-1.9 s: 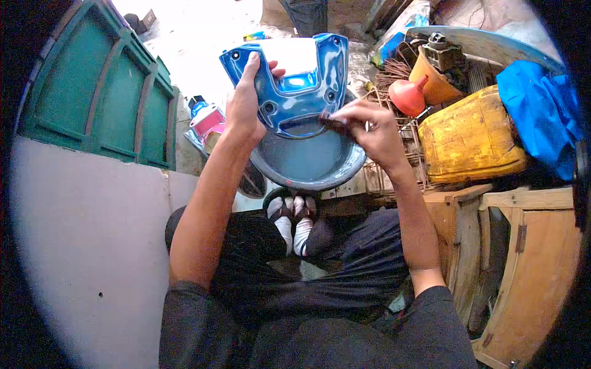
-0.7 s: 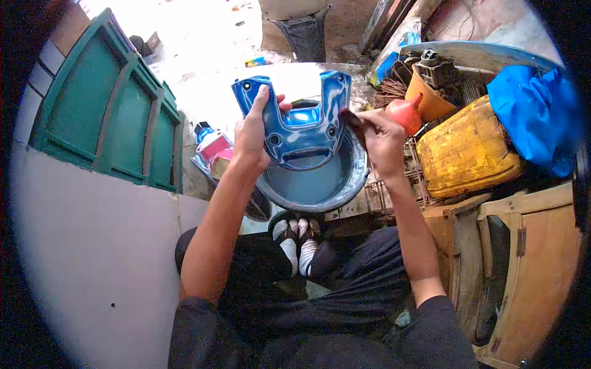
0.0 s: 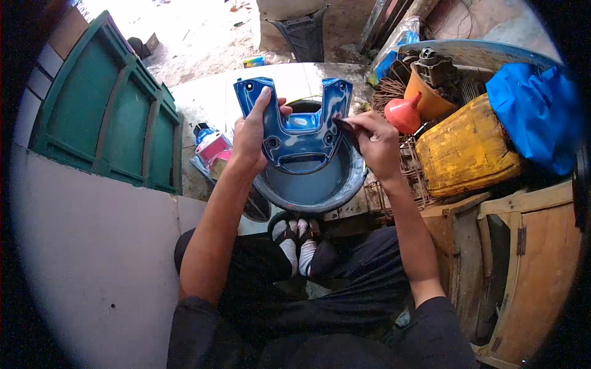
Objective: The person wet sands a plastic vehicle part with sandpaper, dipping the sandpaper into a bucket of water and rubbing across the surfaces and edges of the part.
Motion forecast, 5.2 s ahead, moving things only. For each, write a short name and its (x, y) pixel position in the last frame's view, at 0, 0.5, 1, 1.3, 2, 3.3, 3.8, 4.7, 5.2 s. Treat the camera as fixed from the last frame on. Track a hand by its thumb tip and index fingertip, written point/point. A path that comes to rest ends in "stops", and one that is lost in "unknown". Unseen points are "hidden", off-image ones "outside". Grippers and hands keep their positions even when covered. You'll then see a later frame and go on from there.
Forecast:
blue U-shaped plastic vehicle part: (298, 136) (304, 148) (308, 151) (305, 150) (304, 148) (304, 148) (307, 153) (303, 144) (299, 143)
piece of sandpaper: (347, 130) (345, 123) (357, 110) (354, 111) (340, 127) (362, 110) (341, 121) (358, 116) (328, 138)
left hand: (267, 91)/(281, 102) (286, 96)/(294, 112) (292, 98)/(298, 114) (290, 97)/(297, 112) (285, 96)/(292, 110) (281, 96)/(292, 110) (290, 99)/(298, 115) (272, 91)/(287, 107) (274, 94)/(287, 108)
right hand: (358, 129)/(349, 119) (358, 127)/(349, 116) (368, 117)/(360, 105) (366, 121)/(359, 110) (353, 131)/(344, 121) (368, 118)/(364, 105) (353, 127)/(346, 118) (366, 126)/(358, 114) (346, 140)/(334, 133)

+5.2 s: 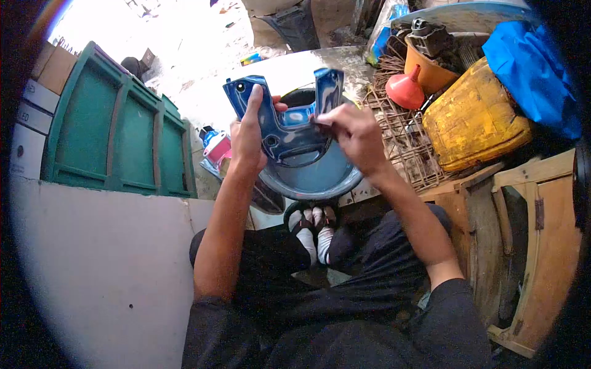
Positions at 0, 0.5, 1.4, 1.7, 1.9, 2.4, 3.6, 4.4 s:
piece of sandpaper: (321, 124) (349, 92) (340, 95) (339, 96) (326, 116) (354, 88) (350, 95) (329, 106)
right hand: (340, 123)/(326, 117) (360, 99)/(349, 90) (351, 98)/(345, 93) (352, 103)/(343, 94) (339, 119)/(328, 111) (362, 91)/(356, 82) (358, 97)/(352, 84) (320, 115)/(335, 93)

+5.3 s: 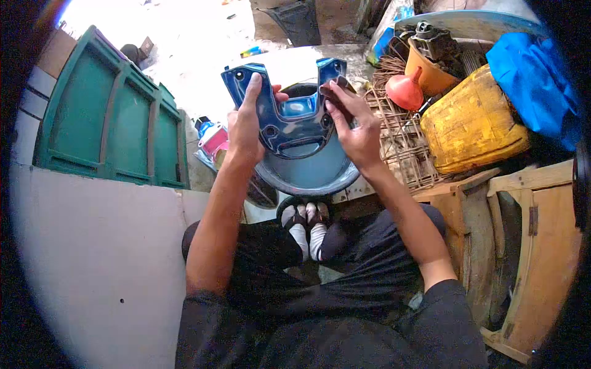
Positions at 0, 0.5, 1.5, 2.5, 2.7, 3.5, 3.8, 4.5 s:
blue U-shaped plastic vehicle part: (294, 124) (291, 125) (275, 123) (283, 122) (289, 121) (275, 121) stops
piece of sandpaper: (336, 93) (304, 93) (290, 119) (299, 106) (311, 89) (293, 119) (295, 118) (288, 135)
left hand: (257, 77)/(277, 89) (253, 76)/(274, 87) (254, 79)/(275, 90) (252, 78)/(275, 86) (251, 78)/(274, 83) (247, 82)/(271, 88) stops
right hand: (331, 106)/(331, 83) (318, 114)/(310, 97) (298, 157)/(294, 119) (301, 143)/(302, 102) (300, 136)/(305, 95) (295, 158)/(292, 114) (296, 155)/(297, 108) (294, 169)/(286, 125)

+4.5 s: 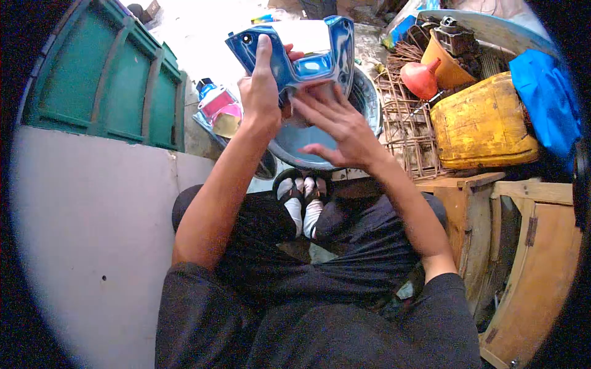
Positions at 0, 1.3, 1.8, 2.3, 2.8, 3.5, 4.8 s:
blue U-shaped plastic vehicle part: (291, 79) (293, 84) (288, 82) (306, 89) (290, 82) (293, 84) (305, 86)
piece of sandpaper: (305, 100) (318, 87) (312, 91) (342, 66) (312, 95) (316, 95) (299, 108)
left hand: (262, 38)/(288, 47) (234, 48)/(284, 46) (234, 51)/(282, 50) (238, 51)/(285, 49) (250, 46)/(295, 55) (246, 44)/(293, 52) (240, 44)/(287, 50)
right hand: (306, 138)/(304, 89) (306, 137)/(312, 80) (306, 136)/(304, 84) (318, 105)/(332, 60) (303, 140)/(303, 92) (305, 135)/(303, 91) (295, 147)/(284, 117)

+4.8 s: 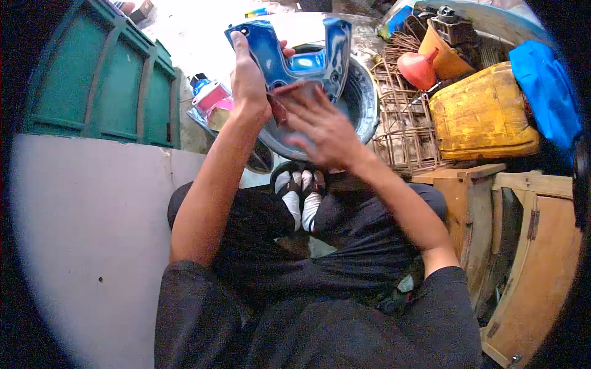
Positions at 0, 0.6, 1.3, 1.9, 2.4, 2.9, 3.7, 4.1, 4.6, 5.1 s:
blue U-shaped plastic vehicle part: (297, 77) (298, 82) (309, 71) (288, 49) (296, 64) (296, 67) (292, 58) (292, 58) (290, 65) (287, 65)
piece of sandpaper: (292, 100) (328, 57) (347, 49) (307, 75) (331, 54) (339, 52) (307, 84) (301, 88) (333, 52) (321, 63)
left hand: (230, 36)/(279, 40) (232, 35)/(280, 38) (271, 37)/(296, 40) (276, 51)/(291, 54) (271, 39)/(287, 37) (266, 38)/(283, 36) (274, 45)/(288, 45) (265, 43)/(279, 43) (260, 39)/(272, 39) (254, 46)/(266, 44)
right hand: (289, 140)/(277, 109) (310, 96)/(317, 59) (349, 79)/(342, 40) (308, 113)/(298, 68) (316, 106)/(317, 53) (325, 99)/(332, 45) (307, 146)/(292, 82) (298, 141)/(288, 84) (313, 100)/(314, 57) (311, 104)/(309, 64)

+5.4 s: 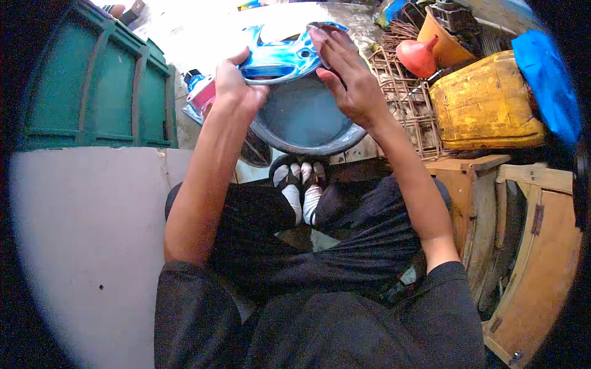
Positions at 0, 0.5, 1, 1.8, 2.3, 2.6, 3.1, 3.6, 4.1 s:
piece of sandpaper: (327, 39) (287, 77) (306, 57) (305, 56) (300, 71) (306, 54) (299, 69) (285, 86) (308, 56)
right hand: (312, 76)/(312, 42) (288, 120)/(275, 85) (307, 87)/(297, 53) (319, 82)/(294, 57) (319, 87)/(290, 63) (322, 81)/(296, 52) (319, 89)/(292, 62) (304, 104)/(276, 84) (323, 83)/(295, 55)

